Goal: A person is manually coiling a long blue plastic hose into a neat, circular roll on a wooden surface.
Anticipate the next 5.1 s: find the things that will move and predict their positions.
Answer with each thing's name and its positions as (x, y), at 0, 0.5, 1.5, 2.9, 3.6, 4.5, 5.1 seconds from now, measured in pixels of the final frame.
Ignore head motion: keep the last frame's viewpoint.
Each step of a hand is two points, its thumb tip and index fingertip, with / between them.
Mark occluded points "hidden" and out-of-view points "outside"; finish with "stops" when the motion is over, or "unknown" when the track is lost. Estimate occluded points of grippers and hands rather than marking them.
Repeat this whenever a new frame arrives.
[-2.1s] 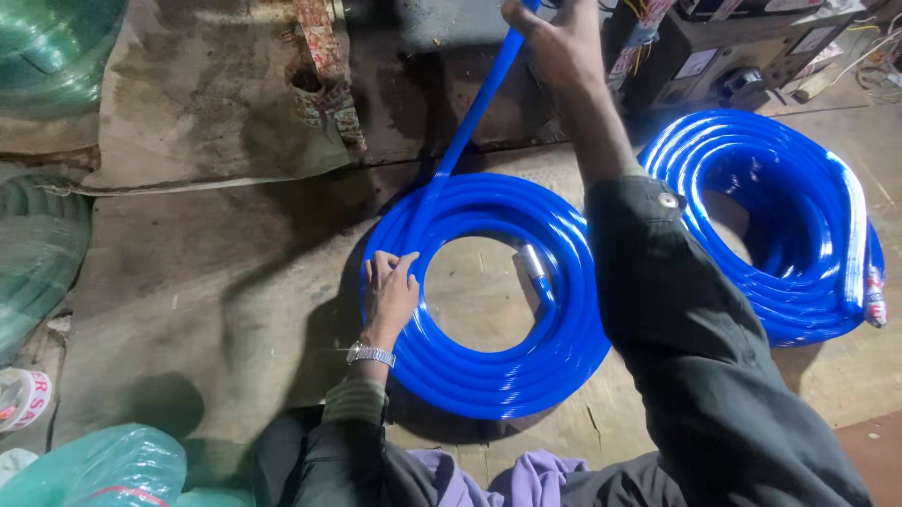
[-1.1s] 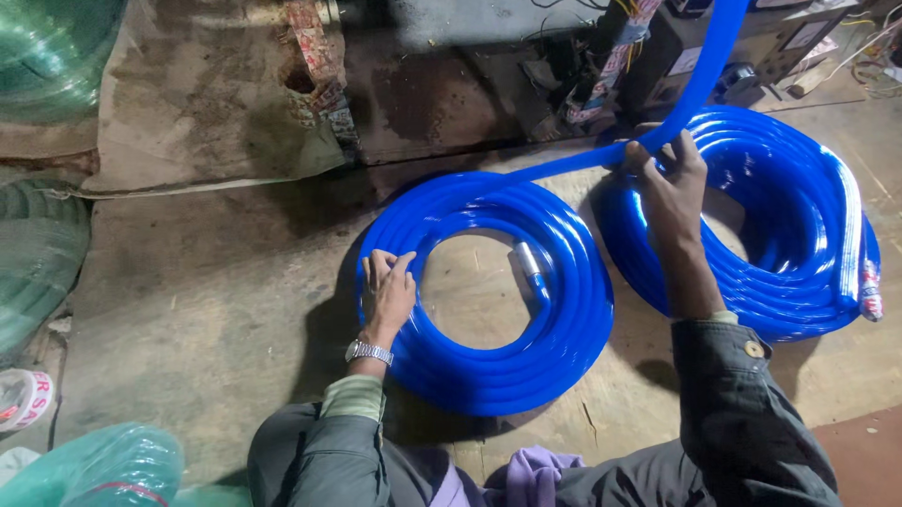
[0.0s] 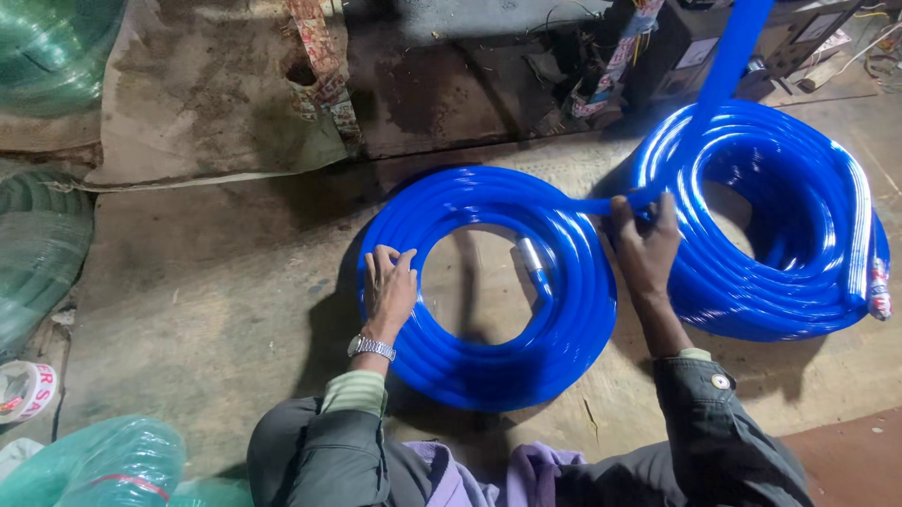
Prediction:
long blue hose with silver end: (485, 196) (485, 195) (485, 193) (486, 195) (493, 195) (505, 196) (497, 192)
left hand: (411, 274)/(413, 254) (410, 274)/(412, 254) (418, 297)/(416, 269) (415, 293)/(412, 258) (496, 221)/(482, 189) (461, 276)/(466, 241) (433, 263)/(449, 244)
right hand: (619, 199)/(634, 201) (609, 214)/(629, 219) (575, 249)/(601, 249) (584, 257)/(597, 248) (582, 296)/(579, 260) (560, 268)/(575, 258) (558, 279)/(570, 265)

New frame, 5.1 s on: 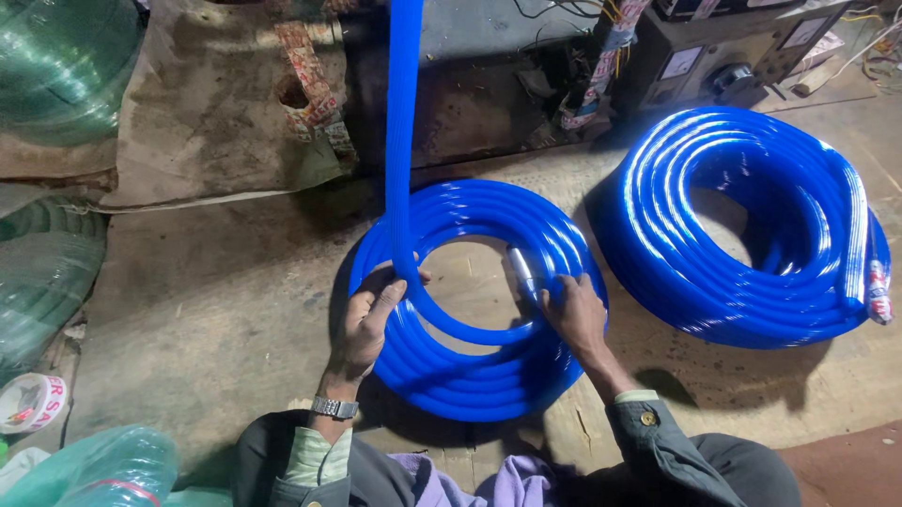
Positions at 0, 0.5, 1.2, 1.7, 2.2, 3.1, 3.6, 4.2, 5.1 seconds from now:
long blue hose with silver end: (474, 208) (475, 209) (473, 209) (471, 208) (469, 211) (468, 211) (470, 211) (472, 210) (456, 214)
left hand: (401, 279)/(418, 260) (401, 285)/(424, 268) (402, 287)/(421, 272) (413, 276)/(398, 268) (404, 273)/(397, 271) (409, 279)/(392, 267) (411, 286)/(397, 266) (412, 289)/(395, 259) (410, 289)/(409, 265)
right hand: (543, 293)/(557, 278) (545, 292)/(556, 277) (503, 360)/(495, 344) (507, 363)/(501, 351) (508, 358)/(503, 352) (512, 360)/(509, 359) (474, 369)/(474, 364) (502, 366)/(510, 364) (443, 50)/(462, 3)

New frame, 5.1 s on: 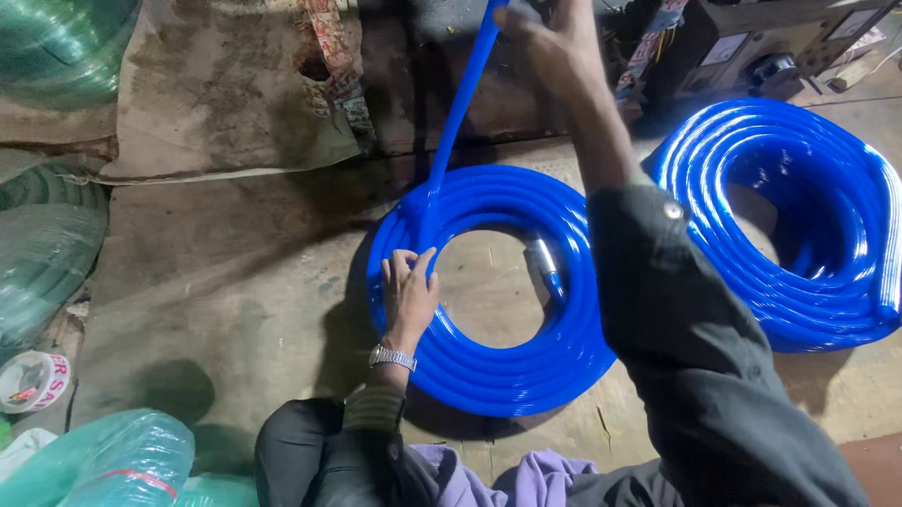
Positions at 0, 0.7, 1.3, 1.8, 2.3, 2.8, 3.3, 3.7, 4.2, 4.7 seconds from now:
long blue hose with silver end: (490, 199) (497, 199) (500, 198) (497, 196) (498, 197) (497, 198) (506, 196) stops
left hand: (433, 274)/(432, 249) (435, 278)/(431, 249) (428, 276)/(433, 256) (430, 277)/(432, 256) (431, 278)/(433, 257) (443, 294)/(454, 286) (462, 306)/(448, 312) (453, 267)/(456, 258) (436, 256)/(446, 240) (467, 315)/(451, 314)
right hand: (497, 19)/outside (627, 123)/(643, 99) (607, 171)/(635, 153) (618, 197)/(647, 188) (592, 220)/(619, 208) (593, 234)/(617, 228) (597, 250)/(625, 244) (610, 245)/(631, 246) (613, 250)/(635, 257) (602, 260)/(624, 266)

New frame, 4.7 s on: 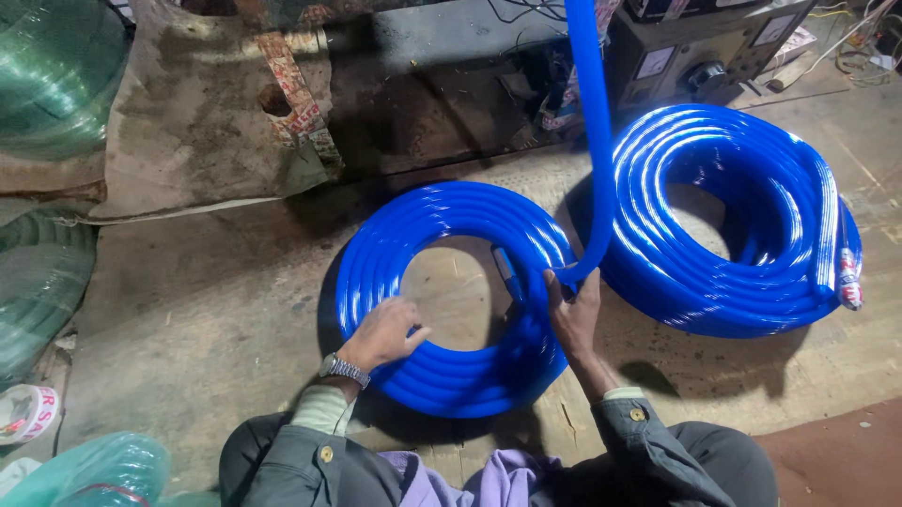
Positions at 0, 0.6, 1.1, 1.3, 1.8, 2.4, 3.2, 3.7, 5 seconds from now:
left hand: (428, 330)/(415, 331) (421, 325)/(407, 330) (463, 248)/(447, 201) (442, 302)/(449, 265) (389, 289)/(409, 277) (384, 292)/(405, 282) (412, 304)/(419, 293) (403, 292)/(411, 279) (389, 276)/(366, 262)
right hand: (545, 267)/(568, 272) (534, 292)/(548, 279) (538, 322)/(530, 280) (539, 306)/(537, 269) (525, 289)/(539, 284) (524, 289)/(545, 281) (530, 301)/(550, 280) (529, 303)/(548, 283) (478, 374)/(476, 348)

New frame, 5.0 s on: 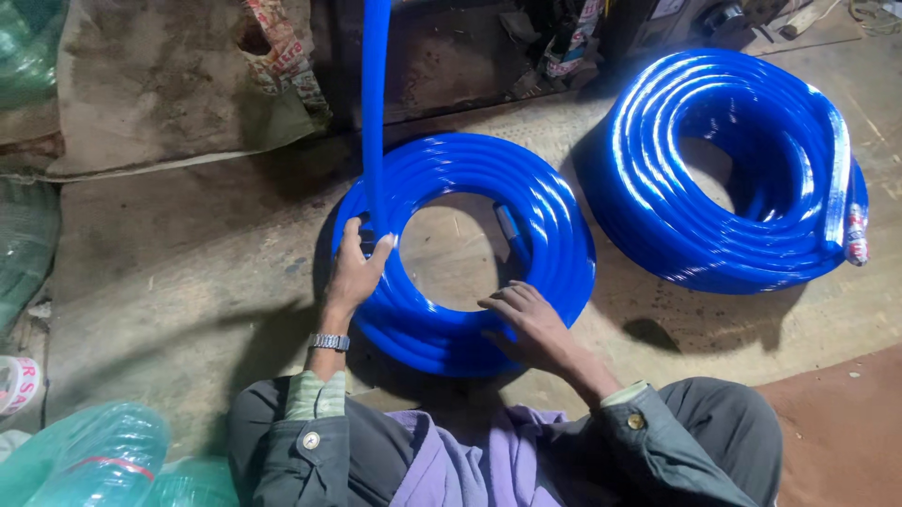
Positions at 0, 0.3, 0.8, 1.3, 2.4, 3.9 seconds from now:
long blue hose with silver end: (461, 165) (453, 164) stops
left hand: (391, 233)/(364, 218) (388, 231)/(361, 214) (387, 232)/(368, 214) (388, 237)/(369, 213) (390, 239)/(388, 217) (392, 240)/(394, 219)
right hand: (486, 333)/(484, 307) (485, 327)/(480, 308) (483, 331)/(478, 311) (438, 335)/(440, 303) outside (565, 148)/(595, 130)

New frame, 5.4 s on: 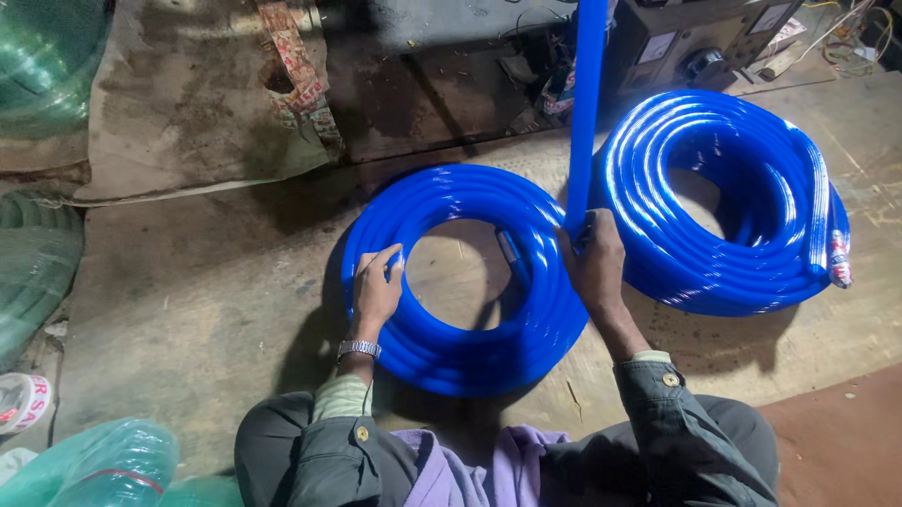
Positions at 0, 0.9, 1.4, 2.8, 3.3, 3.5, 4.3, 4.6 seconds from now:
long blue hose with silver end: (462, 193) (471, 186) (479, 184) (491, 208) (509, 201) (505, 198) (487, 195) (476, 189)
left hand: (399, 265)/(400, 244) (458, 259)/(456, 242) (512, 340)/(517, 322) (534, 234)/(553, 238) (564, 245)/(551, 283) (563, 248)/(549, 290) (490, 251)/(474, 252) (426, 264)/(444, 253)
right hand: (559, 227)/(582, 224) (557, 249)/(584, 248) (568, 255)/(581, 246) (555, 294)/(540, 265) (563, 277)/(562, 274) (561, 279)/(560, 273) (549, 281)/(565, 262) (554, 270)/(572, 262)

